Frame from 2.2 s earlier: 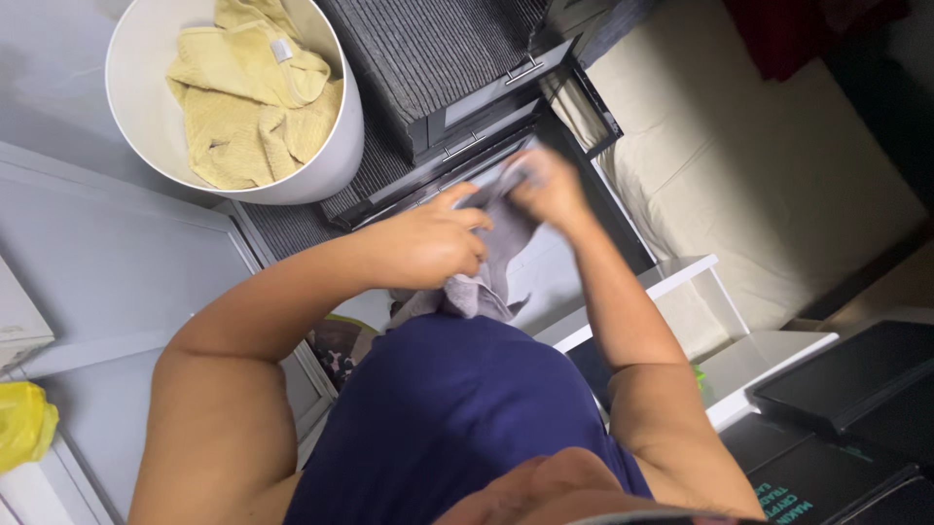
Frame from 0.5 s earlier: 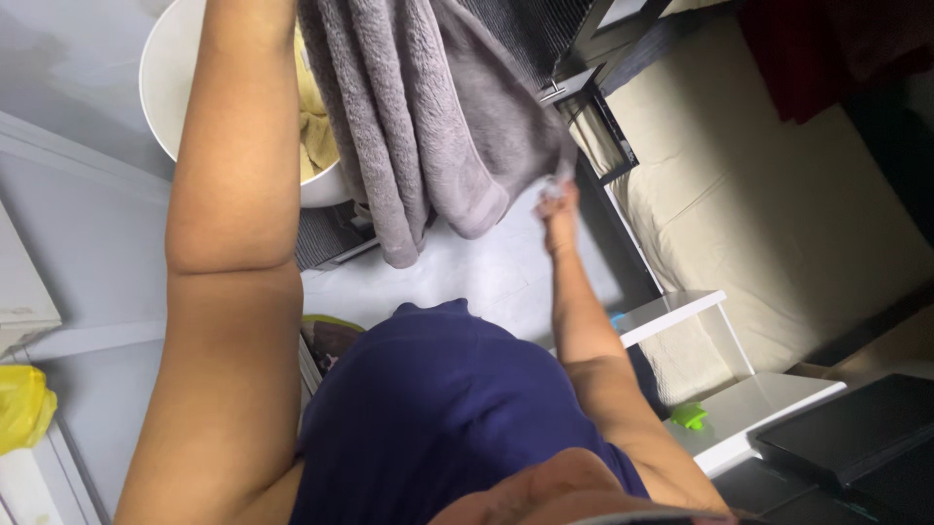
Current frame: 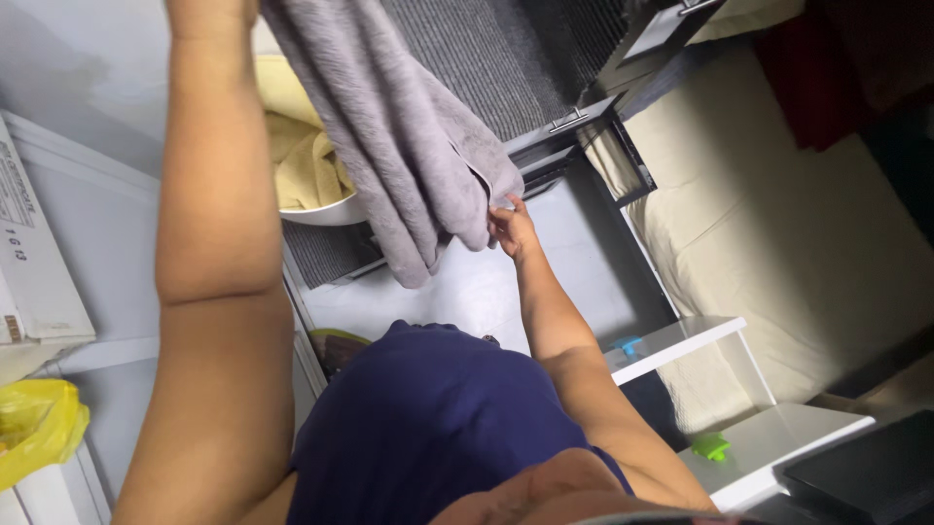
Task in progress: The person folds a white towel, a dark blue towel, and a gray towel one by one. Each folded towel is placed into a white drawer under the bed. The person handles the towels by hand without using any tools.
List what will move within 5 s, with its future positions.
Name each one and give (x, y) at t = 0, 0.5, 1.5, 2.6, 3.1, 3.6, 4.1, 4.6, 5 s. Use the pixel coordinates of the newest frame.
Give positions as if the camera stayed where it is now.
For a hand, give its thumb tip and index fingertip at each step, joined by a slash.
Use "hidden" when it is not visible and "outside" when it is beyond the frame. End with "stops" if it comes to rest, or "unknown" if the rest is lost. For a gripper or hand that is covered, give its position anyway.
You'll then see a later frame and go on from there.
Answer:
gray towel: (401, 146) (374, 143) (420, 181) (479, 175) (701, 139) (707, 198) (610, 215) (610, 153) (619, 187)
right hand: (492, 208)/(508, 191) (490, 194)/(489, 188) (572, 183)/(566, 174) (621, 77)/(629, 65) unknown

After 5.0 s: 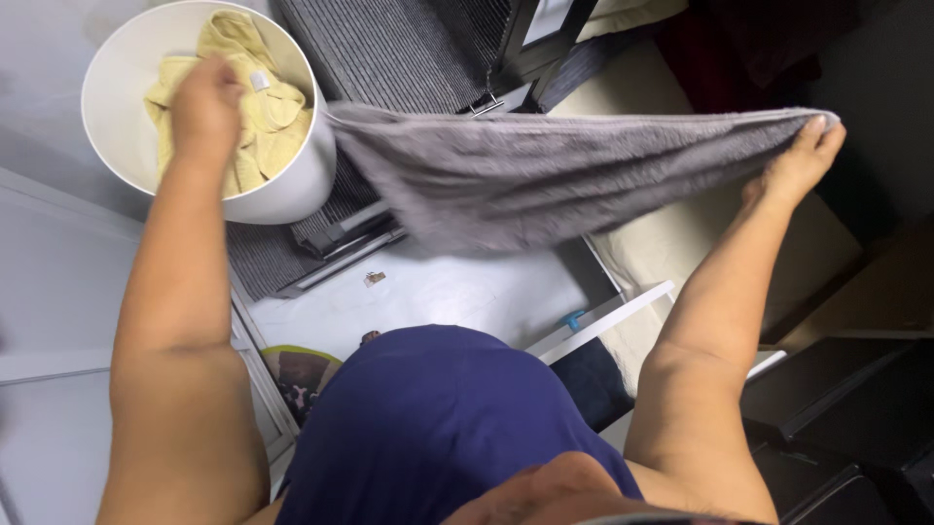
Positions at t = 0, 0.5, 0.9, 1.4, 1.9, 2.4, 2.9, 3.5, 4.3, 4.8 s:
gray towel: (547, 172) (625, 205) (667, 196) (579, 231) (574, 213) (500, 324) (473, 296) (482, 215) (570, 216) (633, 180)
left hand: (244, 92)/(237, 84) (439, 183)/(441, 140) (467, 198)/(453, 164) (349, 189)/(343, 176) (224, 122)/(203, 114) (452, 20)/(496, 86) (454, 43)/(495, 79) (475, 31)/(484, 82) (545, 165)/(538, 129) (583, 89)/(589, 52)
right hand: (816, 121)/(809, 115) (684, 93)/(683, 97) (908, 114)/(876, 107) (906, 127)/(879, 125) (908, 239)/(917, 221) (552, 130)/(538, 111) (482, 94)/(516, 59) (489, 343)/(492, 287) (707, 244)/(728, 232) (825, 208)/(846, 172)

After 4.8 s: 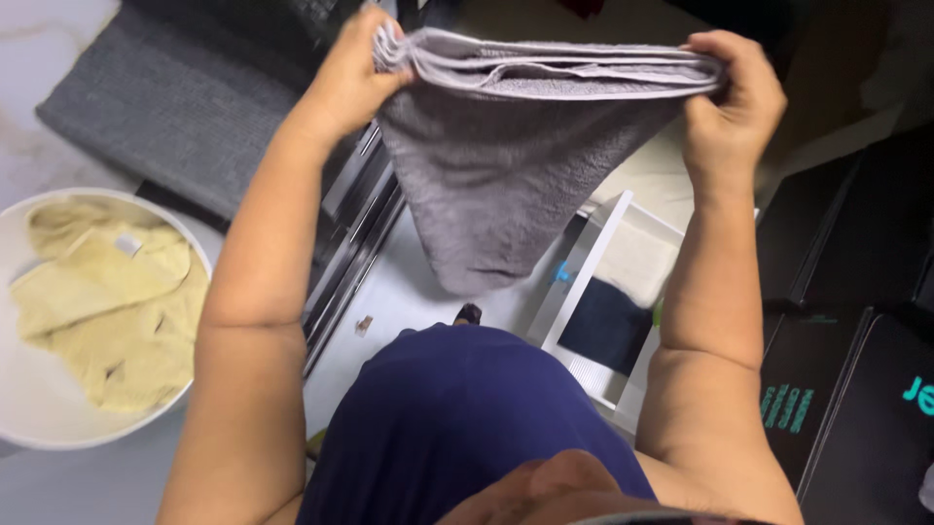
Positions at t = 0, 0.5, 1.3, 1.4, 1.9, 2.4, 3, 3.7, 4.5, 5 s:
gray towel: (511, 146) (488, 201) (619, 18) outside (548, 140) (537, 149) (573, 81) (557, 105) (558, 106) (563, 95)
left hand: (416, 76)/(398, 37) (420, 186)/(424, 172) outside outside (471, 192)/(471, 192) (468, 207)/(473, 202) (537, 30)/(544, 57) (523, 91)/(515, 93) (546, 122)/(570, 117) (543, 120)/(559, 118)
right hand: (706, 84)/(706, 44) (578, 227)/(563, 211) unknown

